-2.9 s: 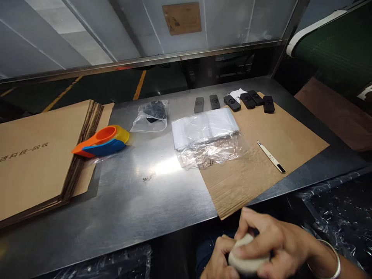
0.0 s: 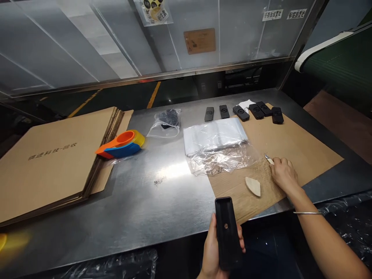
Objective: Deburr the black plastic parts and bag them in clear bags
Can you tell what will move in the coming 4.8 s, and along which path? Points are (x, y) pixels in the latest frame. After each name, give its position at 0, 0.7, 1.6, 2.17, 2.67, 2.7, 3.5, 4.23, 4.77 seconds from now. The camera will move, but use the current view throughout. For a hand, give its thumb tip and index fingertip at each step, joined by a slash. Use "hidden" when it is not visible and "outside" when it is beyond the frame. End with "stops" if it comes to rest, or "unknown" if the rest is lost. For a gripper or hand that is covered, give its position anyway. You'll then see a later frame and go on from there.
black plastic housing: (228, 232) (205, 218) (201, 223) (200, 224) (198, 225) (198, 225) (191, 233) (187, 242) (191, 231)
white utility knife: (273, 164) (228, 247) (224, 253) (224, 255) (226, 252) (226, 253) (226, 253) (232, 245) (237, 240)
left hand: (217, 211)/(237, 230) (191, 210)/(213, 210) (185, 220)/(212, 215) (184, 225)/(210, 217) (183, 227)/(209, 217) (183, 227)/(209, 217) (172, 245)/(181, 213) (170, 262)/(174, 225) (174, 243)/(196, 219)
right hand: (271, 163)/(271, 162) (235, 251)/(243, 277) (230, 259)/outside (231, 262)/outside (234, 261)/outside (234, 261)/outside (240, 257)/(229, 255) unknown

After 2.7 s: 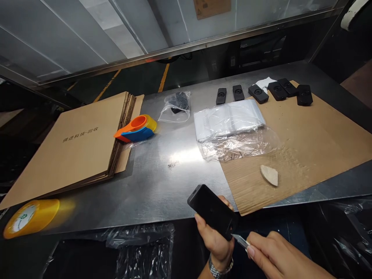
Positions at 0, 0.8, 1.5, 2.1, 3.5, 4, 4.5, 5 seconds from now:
black plastic housing: (213, 212) (205, 217) (203, 228) (206, 216) (216, 212) (221, 211) (223, 209) (248, 211)
white utility knife: (244, 243) (245, 246) (253, 240) (260, 235) (257, 232) (256, 230) (274, 254) (253, 232)
left hand: (198, 212)/(224, 205) (187, 227)/(195, 197) (186, 245)/(188, 209) (189, 225)/(209, 204) (201, 207)/(224, 202) (206, 202)/(229, 204) (209, 201)/(234, 203) (237, 200)/(247, 203)
right hand: (250, 248)/(257, 267) (256, 247)/(245, 241) unknown

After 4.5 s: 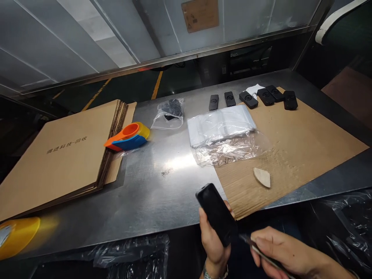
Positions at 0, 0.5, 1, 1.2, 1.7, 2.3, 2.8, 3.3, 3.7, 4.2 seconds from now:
black plastic housing: (217, 214) (242, 214) (255, 238) (256, 240) (246, 231) (237, 222) (244, 217) (244, 225) (244, 229) (246, 232)
white utility knife: (264, 254) (244, 234) (255, 201) (258, 203) (259, 214) (256, 224) (278, 208) (256, 212) (249, 217) (253, 208)
left hand: (203, 207)/(228, 207) (231, 204)/(241, 206) (240, 210)/(267, 240) (242, 213)/(267, 246) (234, 216)/(240, 215) (227, 206)/(246, 218) (217, 199)/(238, 197) (233, 216)/(225, 200) (236, 220)/(228, 203) (238, 223)/(230, 205)
right hand: (252, 238)/(257, 263) (241, 247)/(251, 243) (250, 208)/(246, 201) (250, 205)/(259, 217) (252, 225)/(247, 213) (249, 250)/(241, 204) (265, 206)/(257, 198) (263, 218)/(252, 214) (257, 222)/(245, 216) (259, 214)/(250, 211)

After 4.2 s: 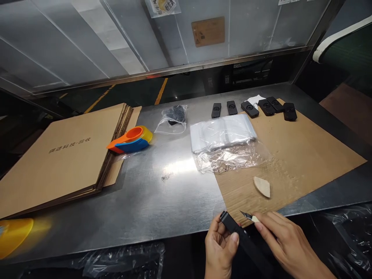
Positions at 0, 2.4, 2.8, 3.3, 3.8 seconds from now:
black plastic housing: (245, 243) (241, 196) (243, 203) (245, 190) (247, 215)
white utility knife: (253, 219) (294, 169) stops
small clear plastic bag: hidden (228, 179) (227, 189) (219, 184) (229, 191)
left hand: (237, 233)/(230, 214) (229, 185)/(230, 185) (225, 191)/(223, 187) (211, 186)/(216, 181) (224, 194)/(228, 191)
right hand: (258, 224)/(250, 221) (230, 181)/(237, 185) (235, 184)/(240, 191) (249, 196)/(253, 200) (254, 213)/(257, 225)

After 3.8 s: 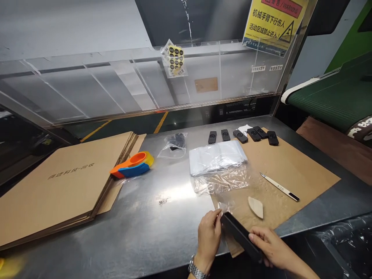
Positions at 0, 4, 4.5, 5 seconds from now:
black plastic housing: hidden outside (334, 101) (238, 200)
right hand: (248, 233)/(252, 247) outside (342, 102)/(342, 100) unknown

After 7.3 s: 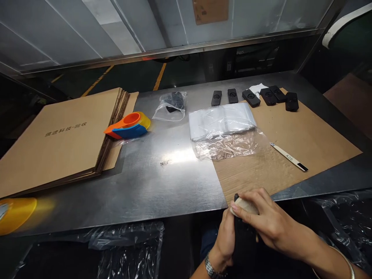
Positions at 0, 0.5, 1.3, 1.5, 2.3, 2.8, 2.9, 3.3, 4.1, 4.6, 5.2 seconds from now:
beige wedge-shaped polishing pad: (245, 207) (255, 220) (259, 213) (254, 215) (250, 212) (265, 199) (264, 201) (249, 237) (243, 235) (256, 210) (252, 172)
black plastic housing: (244, 235) (250, 246) (251, 238) (244, 238) (250, 242) (241, 235) (236, 229) (234, 215) (227, 211) (230, 214) (232, 218)
left hand: (232, 202)/(242, 204) (237, 208)/(259, 226) (237, 211)/(256, 219) (234, 211)/(248, 216) (237, 212)/(253, 224) (228, 206)/(252, 237) (225, 201)/(249, 230) (217, 197)/(235, 194) (212, 194)/(231, 201) (218, 191)/(236, 200) (217, 208)/(245, 224)
right hand: (256, 215)/(232, 206) (269, 230)/(243, 224) (263, 223)/(245, 210) (255, 220)/(239, 206) (256, 223)/(241, 211) (267, 211)/(252, 198) (268, 212)/(256, 197) (251, 242)/(235, 231) (247, 240)/(234, 229) (260, 216)/(245, 204) (253, 175)/(248, 168)

